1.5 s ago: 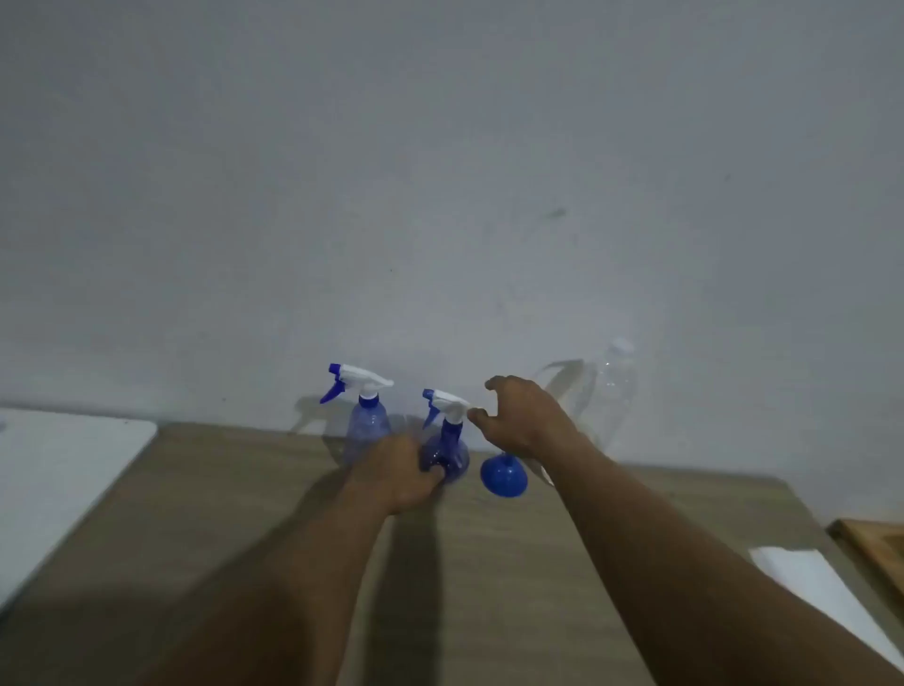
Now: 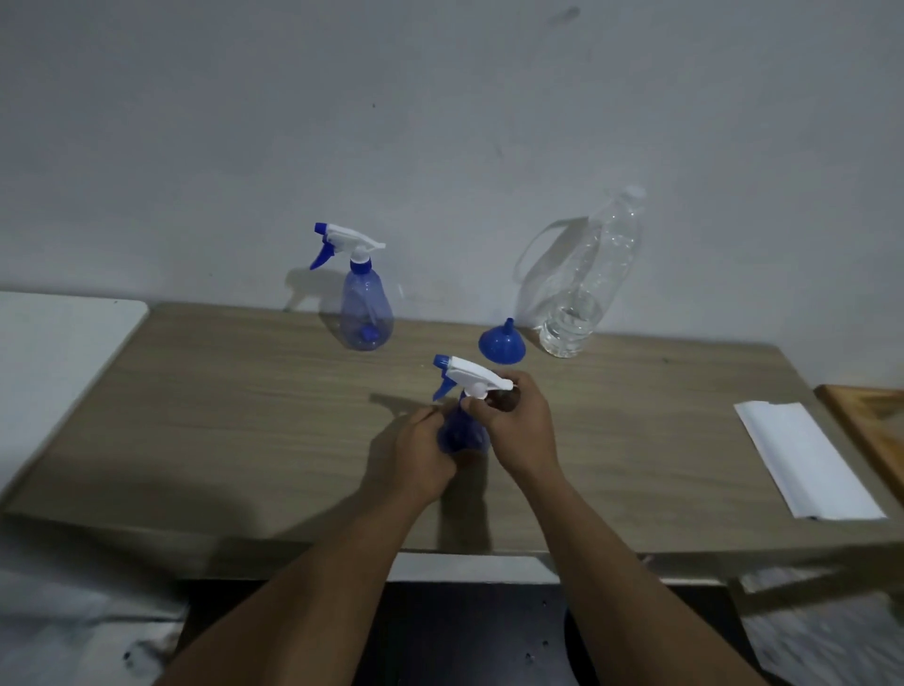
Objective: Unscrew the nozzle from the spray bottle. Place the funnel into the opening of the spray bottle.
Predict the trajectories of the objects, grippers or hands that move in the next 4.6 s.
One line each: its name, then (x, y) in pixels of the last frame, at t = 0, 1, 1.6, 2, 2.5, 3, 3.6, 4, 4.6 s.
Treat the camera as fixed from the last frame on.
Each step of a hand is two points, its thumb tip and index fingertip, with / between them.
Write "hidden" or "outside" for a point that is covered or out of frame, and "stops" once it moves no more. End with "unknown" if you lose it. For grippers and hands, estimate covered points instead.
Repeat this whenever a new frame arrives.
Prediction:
translucent blue spray bottle: (462, 431) (470, 434) (472, 430) (471, 430) (473, 434) (486, 424) (483, 425) stops
white and blue trigger spray nozzle: (472, 376) (542, 379) (537, 379) (547, 377) (554, 382) (646, 295) (627, 381) (593, 413) (570, 410)
left hand: (461, 448)/(459, 415) (485, 450)/(476, 405) (487, 448)/(475, 404) (487, 450)/(475, 402) (485, 449)/(472, 410) (491, 455)/(477, 408) (494, 457)/(477, 408) (495, 452)/(475, 403) (490, 441)/(466, 401)
right hand: (464, 404)/(485, 382) (495, 412)/(497, 381) (494, 409)/(486, 387) (493, 413)/(499, 374) (495, 405)/(494, 356) (528, 326)/(550, 285) (559, 399)/(576, 392) (561, 426)/(562, 421) (504, 365)/(521, 343)

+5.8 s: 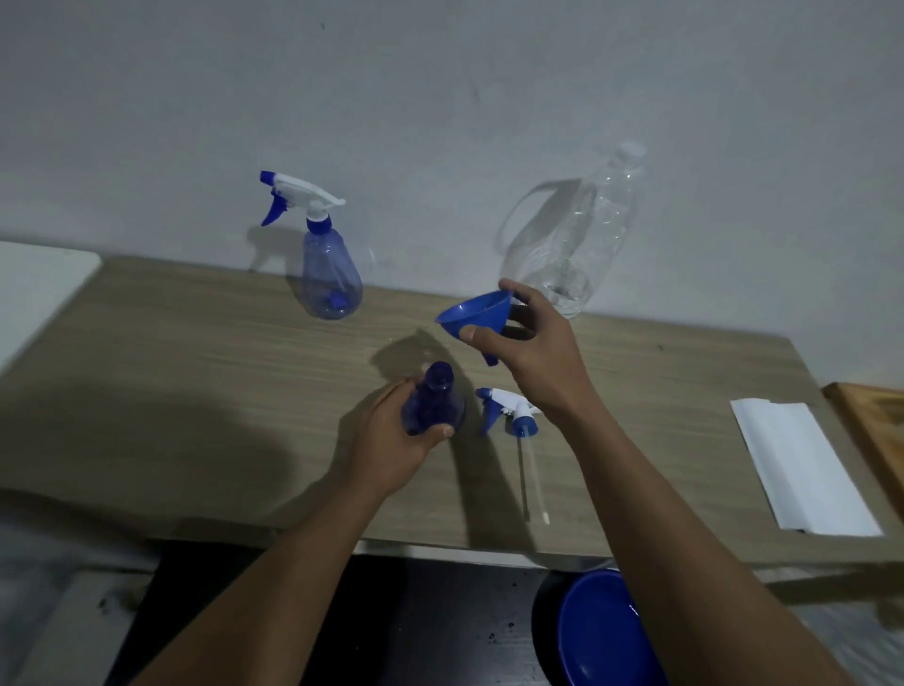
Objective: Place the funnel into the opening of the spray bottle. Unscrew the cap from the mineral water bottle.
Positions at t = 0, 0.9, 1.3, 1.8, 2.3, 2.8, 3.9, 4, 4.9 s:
blue plastic funnel: (477, 318) (441, 355) stops
clear plastic water bottle: (590, 236) (590, 236) (590, 236) (590, 236) (590, 236) (590, 236) (653, 331) (658, 350) (631, 340)
small white bottle cap: (631, 150) (631, 150) (631, 150) (631, 150) (631, 150) (631, 150) (723, 229) (731, 252) (763, 254)
left hand: (449, 429)/(433, 387) (446, 430)/(434, 385) (445, 429)/(427, 387) (442, 427)/(424, 383) (437, 456)/(417, 432) (597, 337)/(544, 287) (656, 402)/(602, 346) (656, 420)/(600, 359) (664, 399)/(597, 331)
right hand: (467, 334)/(500, 283) (424, 388)/(460, 313) (421, 389)/(459, 317) (420, 383)/(462, 312) (490, 331)/(525, 301) (598, 230)/(670, 157) (665, 315)/(715, 241) (673, 338)/(725, 262) (715, 252)/(715, 260)

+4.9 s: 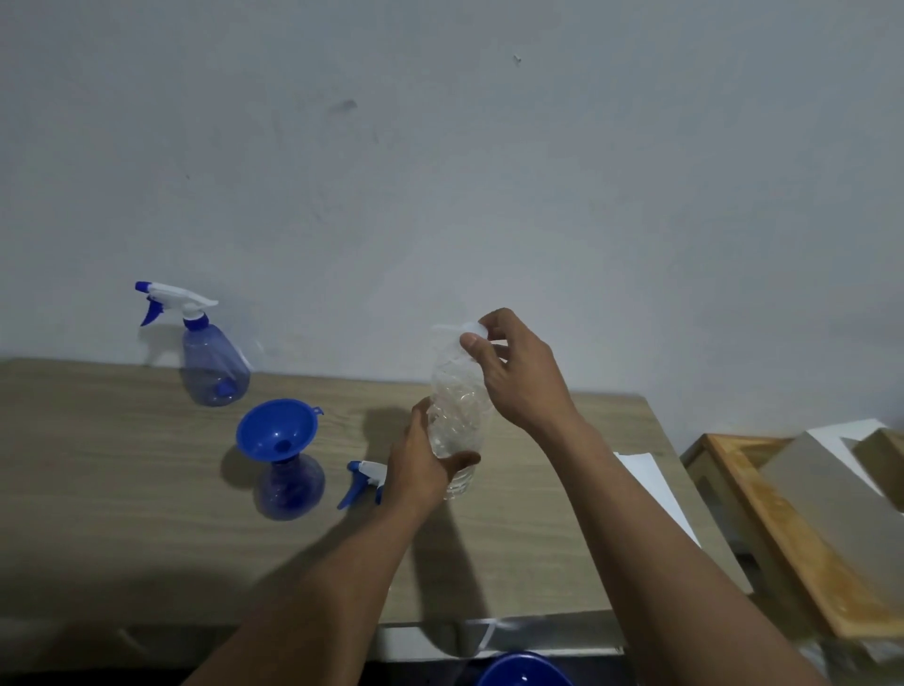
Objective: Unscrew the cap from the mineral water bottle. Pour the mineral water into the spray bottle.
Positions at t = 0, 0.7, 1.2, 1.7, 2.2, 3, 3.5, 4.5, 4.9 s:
clear plastic water bottle: (460, 406) (462, 407) (461, 407) (460, 403) (462, 400) (458, 400) (436, 375) (436, 451) (439, 444)
small white bottle cap: (473, 332) (476, 329) (478, 325) (524, 392) (471, 537) stops
left hand: (488, 456)/(435, 400) (491, 448)/(435, 391) (481, 451)/(433, 393) (477, 455)/(433, 393) (476, 455)/(436, 406) (372, 483)/(343, 473) (327, 439)/(241, 409) (318, 439)/(276, 407) (316, 441)/(272, 409)
right hand: (468, 332)/(477, 337) (461, 331)/(472, 327) (470, 330)/(470, 312) (518, 398)/(518, 375) (472, 545)/(464, 535) (419, 425)/(505, 371) (423, 380)/(468, 306) (399, 445)/(338, 368) (400, 442)/(334, 371)

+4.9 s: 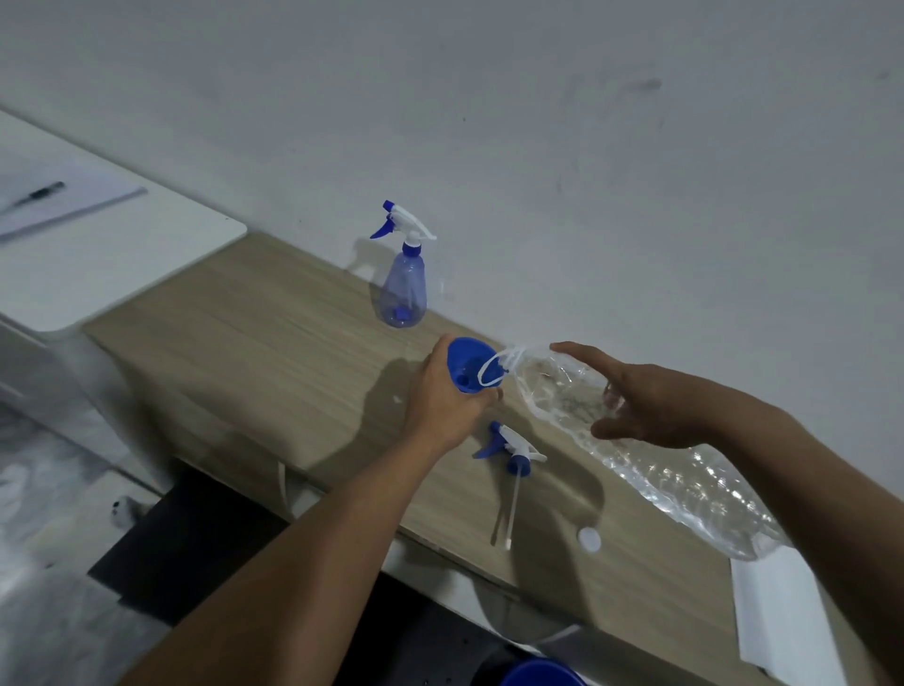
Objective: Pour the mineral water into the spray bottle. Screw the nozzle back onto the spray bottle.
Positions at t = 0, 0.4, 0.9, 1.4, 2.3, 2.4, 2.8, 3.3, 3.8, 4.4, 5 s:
translucent blue spray bottle: hidden hidden hidden (465, 425) (464, 426) (460, 423) (452, 421) (452, 424) (452, 419) stops
blue plastic funnel: (473, 365) (473, 364) (474, 366) (475, 365) (470, 365) (468, 367) (462, 357) (466, 355) (500, 349) (511, 363) (503, 386)
clear plastic water bottle: (638, 446) (641, 441) (581, 418) (633, 384) (645, 385) stops
left hand: (502, 392)/(473, 349) (502, 393)/(476, 350) (500, 394)/(477, 351) (500, 393)/(477, 357) (500, 403)/(470, 348) (485, 415)/(458, 350) (451, 420)/(451, 397) (449, 417)/(449, 404) (454, 418)/(447, 400) stops
right hand: (586, 426)/(553, 337) (585, 419)/(550, 332) (551, 406)/(564, 313) (616, 381)/(698, 331) (639, 352)/(739, 314) (592, 333)/(665, 282) (441, 376)/(473, 323) (446, 380)/(466, 318) (482, 363)/(494, 319) (493, 377)/(526, 358) (506, 404)/(535, 386)

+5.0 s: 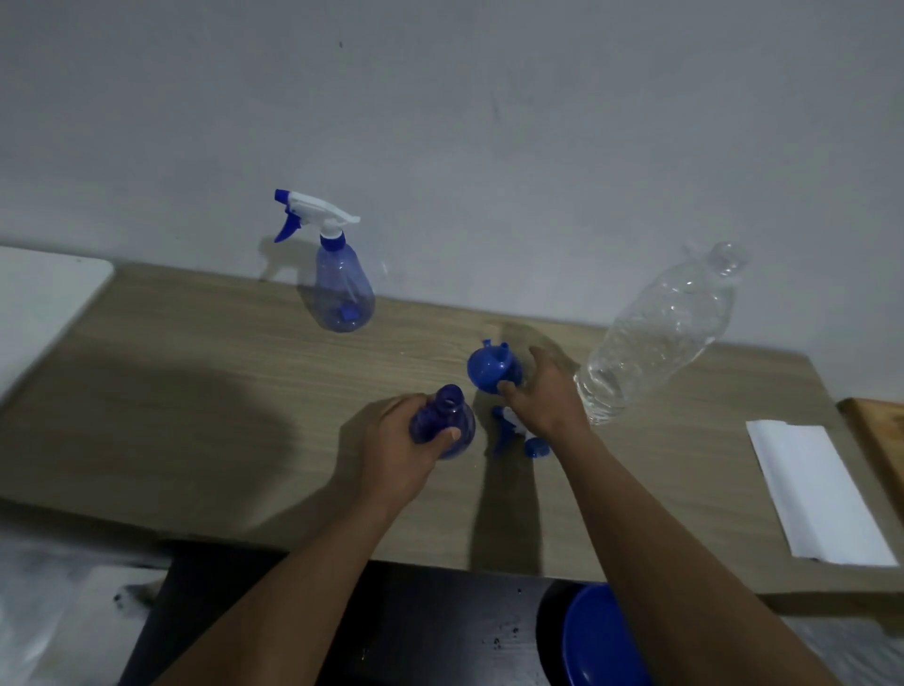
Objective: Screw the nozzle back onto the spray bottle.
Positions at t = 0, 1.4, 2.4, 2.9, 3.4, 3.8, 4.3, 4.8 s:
white and blue trigger spray nozzle: (516, 424) (487, 264) (435, 366) (451, 360) (445, 371) (450, 367) (451, 373) (449, 365)
right hand: (502, 388)/(527, 354) (481, 291)/(509, 262) (444, 395)/(441, 353) (436, 401)/(458, 371) (449, 408)/(448, 380) (441, 406)/(451, 390) (451, 406)/(462, 362) (444, 404)/(446, 384)

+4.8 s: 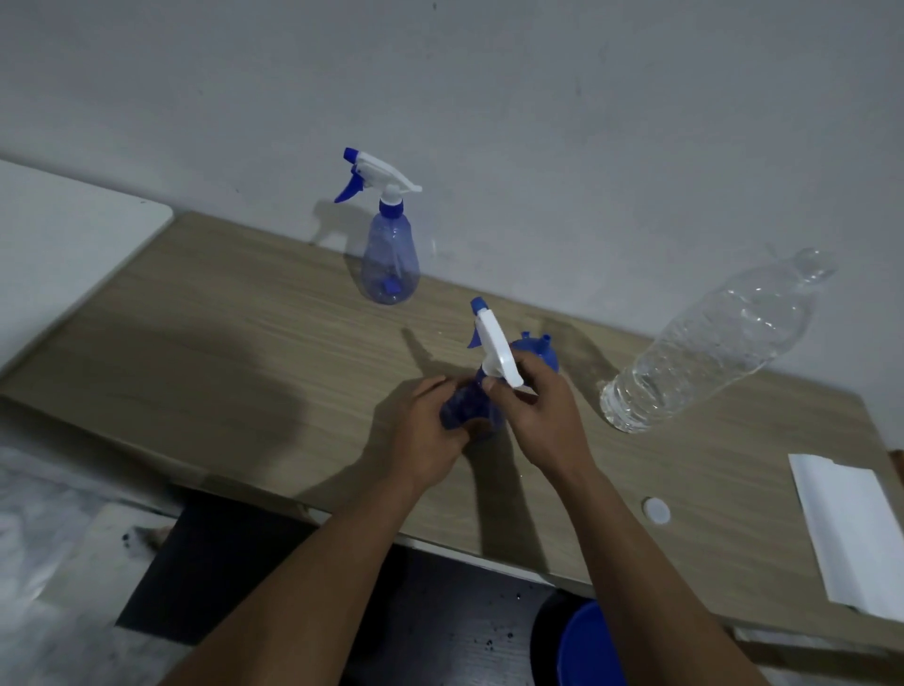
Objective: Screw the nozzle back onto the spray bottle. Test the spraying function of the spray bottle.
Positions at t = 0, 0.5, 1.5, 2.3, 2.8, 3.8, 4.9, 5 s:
translucent blue spray bottle: (472, 407) (471, 413) (470, 409) (473, 411) (472, 453) (440, 604) (364, 489) (331, 439)
white and blue trigger spray nozzle: (494, 344) (505, 348) (507, 352) (511, 353) (490, 354) (369, 453) (311, 342) (291, 306)
left hand: (486, 425)/(475, 383) (494, 425)/(481, 376) (491, 424)/(476, 377) (474, 431)/(462, 401) (399, 418)/(371, 388) (250, 444)/(221, 408) (272, 453)/(288, 386) (273, 444)/(292, 374)
right hand: (485, 382)/(489, 362) (479, 381)/(498, 364) (478, 374)/(495, 367) (479, 376)/(528, 363) (465, 372)/(462, 361) (342, 478)/(357, 484) (305, 357)/(311, 381) (288, 328)/(297, 349)

